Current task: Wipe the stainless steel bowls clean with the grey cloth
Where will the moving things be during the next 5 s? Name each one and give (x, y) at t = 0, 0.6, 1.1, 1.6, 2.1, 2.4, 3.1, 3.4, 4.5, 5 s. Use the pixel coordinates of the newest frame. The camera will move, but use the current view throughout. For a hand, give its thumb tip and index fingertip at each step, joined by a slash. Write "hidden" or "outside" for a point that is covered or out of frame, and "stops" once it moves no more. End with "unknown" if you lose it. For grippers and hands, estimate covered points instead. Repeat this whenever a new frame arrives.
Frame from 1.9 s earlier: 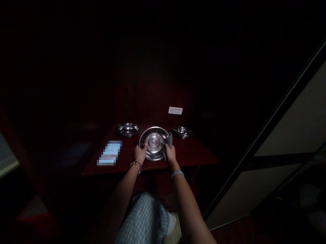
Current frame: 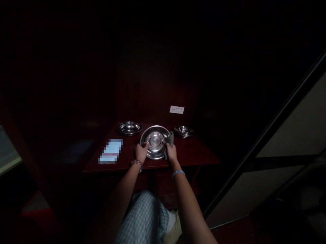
grey cloth: (170, 141) (170, 141) (170, 141) (166, 141) (167, 138) (166, 136) (164, 146) (154, 149) (156, 145) (156, 159)
left hand: (148, 143)/(148, 144) (146, 140)/(148, 142) (144, 138)/(147, 141) (143, 137)/(145, 137) (142, 137)/(145, 138) (142, 137)/(146, 138) (143, 137)/(147, 139) (141, 137)/(147, 140) (143, 138)/(150, 144) (144, 137)/(150, 142)
right hand: (166, 143)/(164, 144) (166, 142)/(163, 144) (166, 141)/(164, 142) (169, 139)/(172, 134) (156, 144)/(153, 139) (164, 146)/(163, 142) (160, 157)/(157, 150) (148, 157)/(145, 149) (152, 148)/(148, 141) (155, 165)/(153, 156)

